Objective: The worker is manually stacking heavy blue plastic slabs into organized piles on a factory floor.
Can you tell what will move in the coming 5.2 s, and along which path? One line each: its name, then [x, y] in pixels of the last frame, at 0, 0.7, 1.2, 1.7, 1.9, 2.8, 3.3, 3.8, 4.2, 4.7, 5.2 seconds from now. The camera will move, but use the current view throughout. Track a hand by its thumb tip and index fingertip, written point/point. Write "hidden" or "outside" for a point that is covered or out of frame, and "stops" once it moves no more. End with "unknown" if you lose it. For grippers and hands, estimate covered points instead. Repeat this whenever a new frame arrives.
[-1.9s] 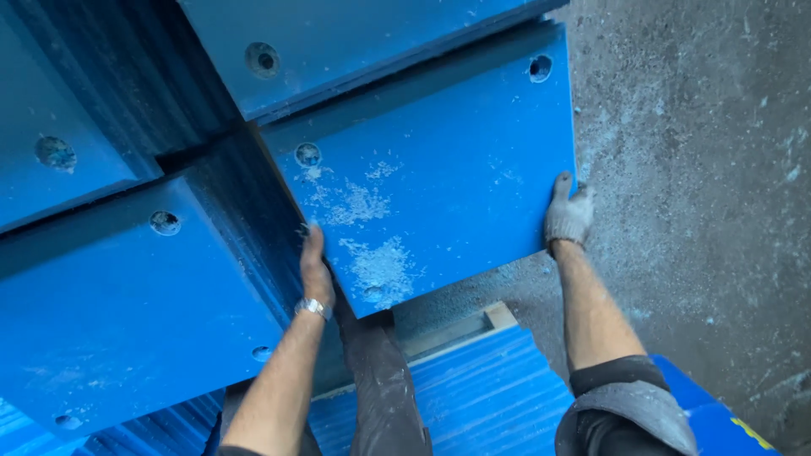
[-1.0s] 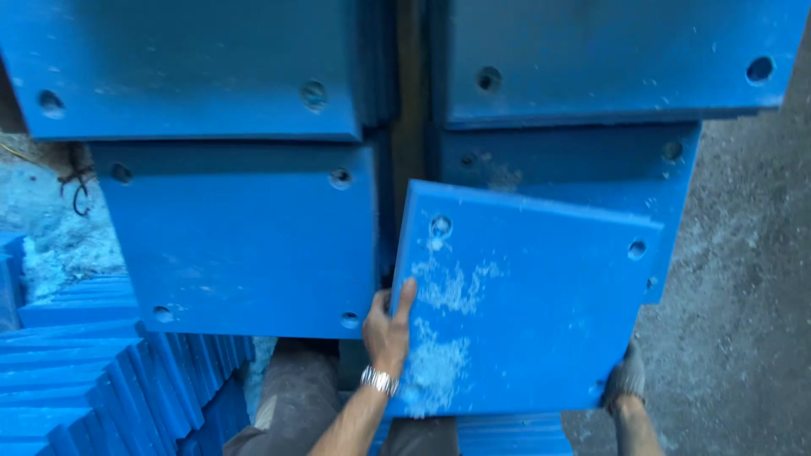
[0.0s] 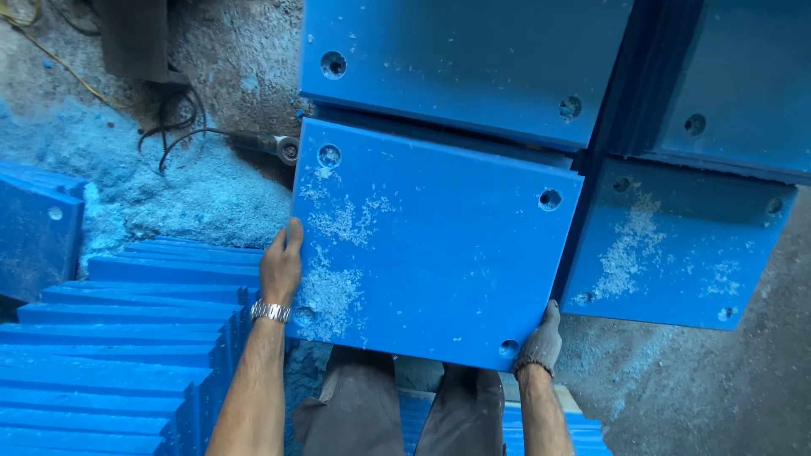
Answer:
bunch of blue slabs with a patch of shavings: [678, 243] [678, 243] [670, 246] [635, 259] [635, 264] [649, 394] [462, 295] [430, 256] stops
left hand: [292, 224]/[295, 228] [560, 374]/[548, 366] [580, 279]/[549, 268] [556, 238]/[534, 243] [569, 217]/[547, 221] [512, 343]/[506, 334] [314, 261]/[323, 255] [265, 251]/[294, 243] [567, 287]/[550, 270] [587, 252]/[591, 225] [586, 257]/[591, 230]
right hand: [556, 307]/[533, 309] [583, 352]/[570, 356] [742, 309]/[747, 316] [693, 339]/[684, 341] [705, 320]/[671, 317] unknown

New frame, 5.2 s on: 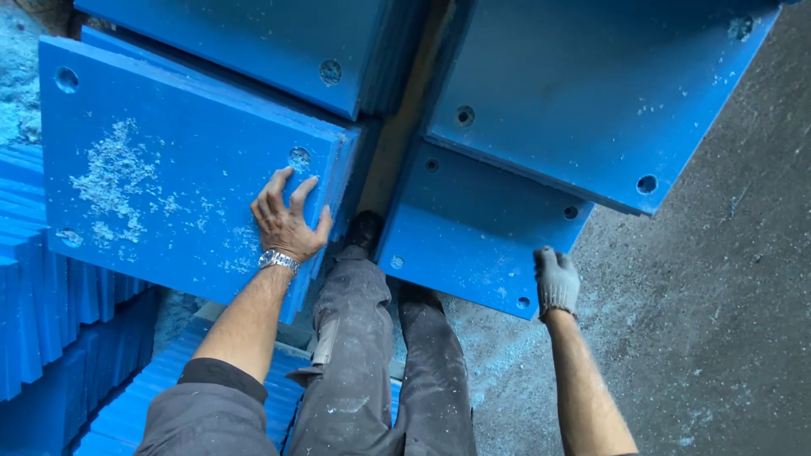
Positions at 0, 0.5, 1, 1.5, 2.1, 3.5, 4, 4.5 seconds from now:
blue plastic slab with corner holes: [596, 82] [596, 82] [596, 82] [581, 65] [599, 133] outside outside outside
left hand: [323, 211]/[312, 181] [322, 206]/[313, 176] [314, 197]/[304, 171] [461, 97]/[429, 95] [487, 190]/[466, 201] outside [242, 112]/[209, 109] [310, 114]/[275, 107]
right hand: [548, 249]/[540, 256] [604, 140]/[647, 143] [595, 126]/[648, 137] [652, 131]/[695, 143] [748, 128]/[708, 137] [539, 22]/[520, 72] outside/[444, 44] [456, 7]/[447, 42]

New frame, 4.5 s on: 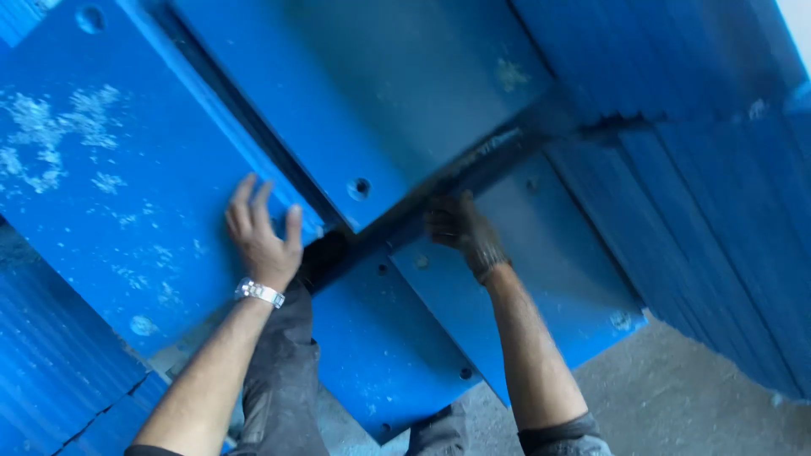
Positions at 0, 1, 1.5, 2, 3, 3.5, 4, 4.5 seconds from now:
blue plastic slab with corner holes: [532, 272] [528, 323] [489, 369] [436, 257] [380, 156] stops
bunch of lightly speckled blue slabs: hidden [586, 251] [586, 251] [586, 251] [586, 251] [529, 262] [521, 314] [509, 344]
left hand: [308, 208]/[281, 183] [428, 310]/[402, 298] [391, 323]/[376, 336] [311, 158]/[285, 195] [399, 338]/[388, 340] [458, 229]/[427, 204] [419, 331]/[394, 323] [396, 334]/[386, 340]
right hand: [474, 193]/[453, 203] [605, 373]/[581, 365] [587, 418]/[569, 405] unknown

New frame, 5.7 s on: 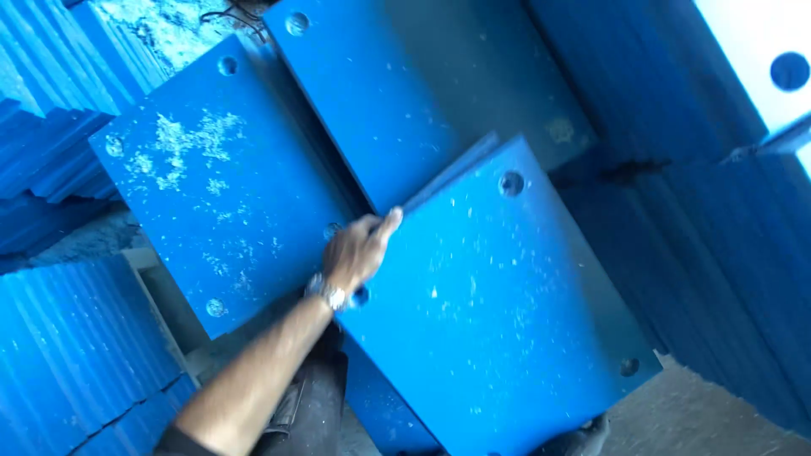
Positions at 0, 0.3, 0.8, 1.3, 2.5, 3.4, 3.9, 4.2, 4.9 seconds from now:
bunch of lightly speckled blue slabs: [488, 304] [467, 219] [422, 105] [427, 134] [427, 134] [427, 134] [427, 134] [427, 134] hidden
bunch of scuffed blue slabs: [588, 259] [588, 259] [588, 259] [588, 259] [565, 321] [594, 398] [490, 298] [511, 254] [450, 76]
left hand: [395, 215]/[383, 241] [377, 123]/[359, 126] [346, 136]/[308, 142] [400, 292]/[402, 288] [507, 294]/[488, 281] [501, 384]/[475, 374] [381, 204]/[362, 233] [359, 191]/[338, 180] [351, 121]/[300, 124]

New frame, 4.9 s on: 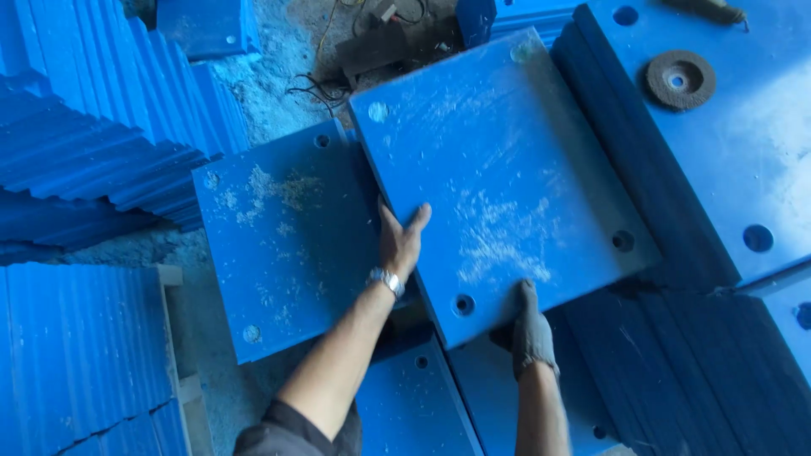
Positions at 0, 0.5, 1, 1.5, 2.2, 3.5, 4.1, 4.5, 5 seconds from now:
bunch of scuffed blue slabs: [501, 184] [448, 179] [448, 179] [448, 179] [448, 179] [448, 179] hidden hidden hidden
bunch of smooth blue slabs: [532, 399] [532, 399] [529, 367] [557, 417] outside hidden [489, 169] [450, 221] hidden
left hand: [427, 205]/[380, 197] [414, 359]/[413, 357] [491, 315]/[473, 298] [498, 367]/[481, 352] [536, 413]/[503, 411] [367, 250]/[340, 228] [391, 136]/[357, 130] [429, 329]/[413, 307] [425, 399]/[410, 346]
right hand: [527, 283]/[510, 303] [535, 434]/[523, 441] [551, 451]/outside outside outside unknown

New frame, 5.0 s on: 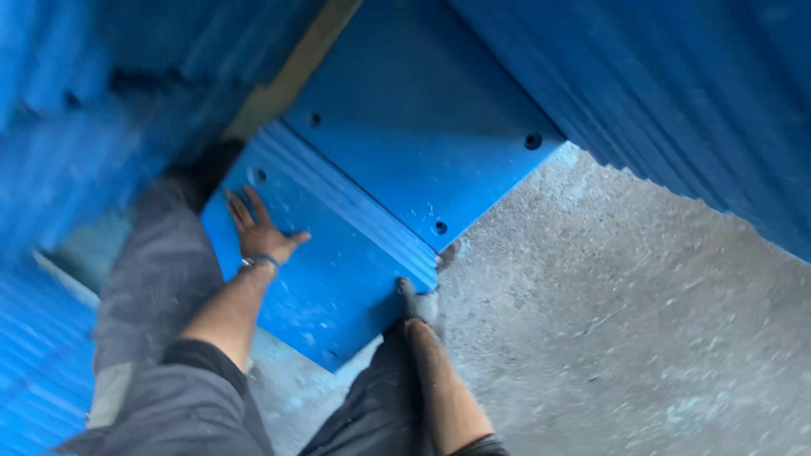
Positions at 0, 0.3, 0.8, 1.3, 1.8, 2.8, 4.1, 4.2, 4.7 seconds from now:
bunch of flecked blue slabs: [317, 253] [317, 253] [317, 253] [304, 259] [291, 266] [311, 311] outside outside outside
left hand: [308, 237]/[242, 189] [308, 236]/[238, 185] [307, 239]/[238, 186] [303, 242]/[239, 188] [279, 257]/[231, 208] [219, 287]/[237, 282] outside outside outside
right hand: [401, 283]/[418, 274] [401, 280]/[424, 277] [401, 280]/[422, 273] [397, 281]/[414, 274] [413, 285]/[430, 285] [427, 327]/[420, 313] [175, 366]/[213, 340] [129, 347]/[179, 324] [31, 283]/[94, 272]

